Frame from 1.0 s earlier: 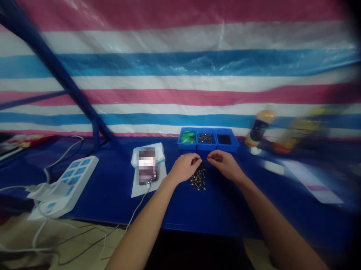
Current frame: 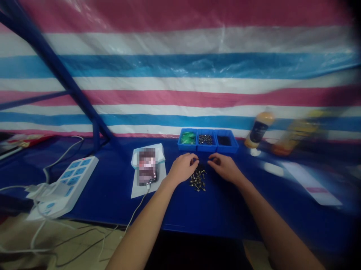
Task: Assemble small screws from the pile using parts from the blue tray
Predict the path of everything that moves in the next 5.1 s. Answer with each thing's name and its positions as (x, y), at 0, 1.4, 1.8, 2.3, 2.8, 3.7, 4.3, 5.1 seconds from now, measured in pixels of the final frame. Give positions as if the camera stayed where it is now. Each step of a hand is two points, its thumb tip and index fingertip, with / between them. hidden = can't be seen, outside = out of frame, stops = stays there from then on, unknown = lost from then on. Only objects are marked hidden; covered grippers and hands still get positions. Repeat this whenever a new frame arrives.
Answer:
left hand: (198, 161)/(199, 160) (206, 164)/(205, 163) (204, 162)/(204, 159) (200, 160)/(201, 157) (198, 160)/(198, 158) (198, 161)/(199, 159) (198, 161)/(199, 159) (194, 160)/(195, 159)
right hand: (209, 162)/(209, 159) (206, 158)/(208, 161) (206, 159)/(205, 162) (212, 154)/(214, 147) (212, 158)/(211, 158) (226, 138)/(224, 137) (219, 132)/(218, 132) (211, 164)/(203, 162)

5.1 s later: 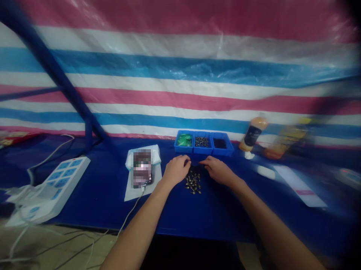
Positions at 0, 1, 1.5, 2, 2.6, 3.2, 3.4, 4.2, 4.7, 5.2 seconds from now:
right hand: (207, 167)/(199, 164) (211, 160)/(210, 159) (224, 158)/(221, 157) (214, 163)/(217, 163) (212, 159)/(212, 158) (212, 159)/(211, 159) (213, 159)/(211, 160) (206, 167)/(201, 163) (202, 167)/(199, 167) (222, 148)/(221, 150)

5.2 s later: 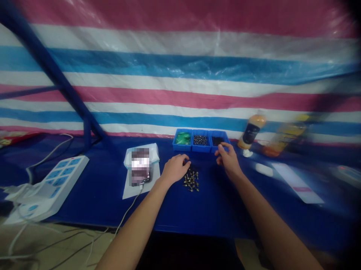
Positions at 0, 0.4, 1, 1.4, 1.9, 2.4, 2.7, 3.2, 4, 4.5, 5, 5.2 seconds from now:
right hand: (220, 146)/(219, 148) (200, 169)/(199, 165) (206, 160)/(201, 156) (210, 154)/(213, 160) (207, 160)/(208, 157) (206, 162)/(201, 160) (210, 155)/(208, 154) (223, 146)/(225, 145) (197, 171)/(195, 171) (203, 169)/(201, 169) stops

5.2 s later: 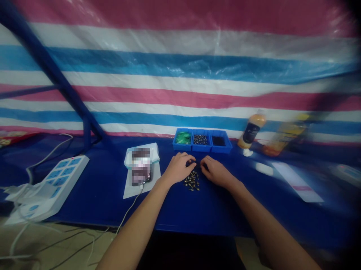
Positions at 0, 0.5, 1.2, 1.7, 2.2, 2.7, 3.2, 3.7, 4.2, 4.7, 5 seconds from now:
left hand: (196, 164)/(196, 161) (198, 165)/(201, 162) (197, 162)/(198, 162) (190, 157)/(191, 156) (195, 166)/(198, 166) (193, 154)/(193, 151) (191, 156)/(191, 156) (190, 159)/(190, 158) (191, 160)/(190, 158) (192, 160)/(191, 158) (198, 163)/(199, 165)
right hand: (203, 167)/(202, 167) (202, 166)/(201, 166) (200, 163)/(198, 162) (214, 149)/(213, 157) (201, 163)/(197, 159) (204, 157)/(208, 167) (208, 157)/(208, 155) (201, 165)/(200, 167) (202, 166)/(201, 167) (200, 166)/(199, 167) (201, 161)/(200, 160)

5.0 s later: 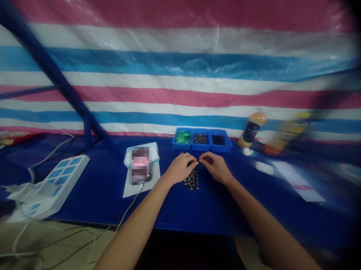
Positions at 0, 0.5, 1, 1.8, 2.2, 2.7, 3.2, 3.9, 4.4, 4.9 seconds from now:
left hand: (198, 162)/(198, 164) (197, 159)/(197, 156) (191, 159)/(192, 156) (190, 159)/(191, 157) (191, 159)/(191, 157) (190, 158)/(191, 156) (187, 158)/(188, 157) (190, 160)/(189, 157) stops
right hand: (201, 160)/(200, 160) (206, 153)/(208, 161) (197, 165)/(195, 160) (204, 157)/(199, 154) (212, 149)/(215, 159) (202, 160)/(200, 158) (195, 167)/(189, 166) (204, 163)/(196, 162) (208, 154)/(212, 160) (208, 154)/(208, 154)

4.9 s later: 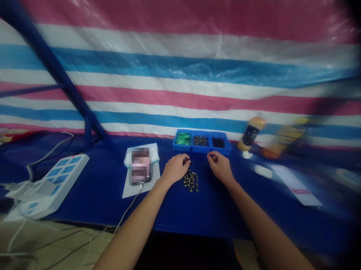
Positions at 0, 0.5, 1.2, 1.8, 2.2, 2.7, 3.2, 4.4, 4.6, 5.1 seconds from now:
right hand: (208, 156)/(208, 156) (210, 172)/(207, 169) unknown

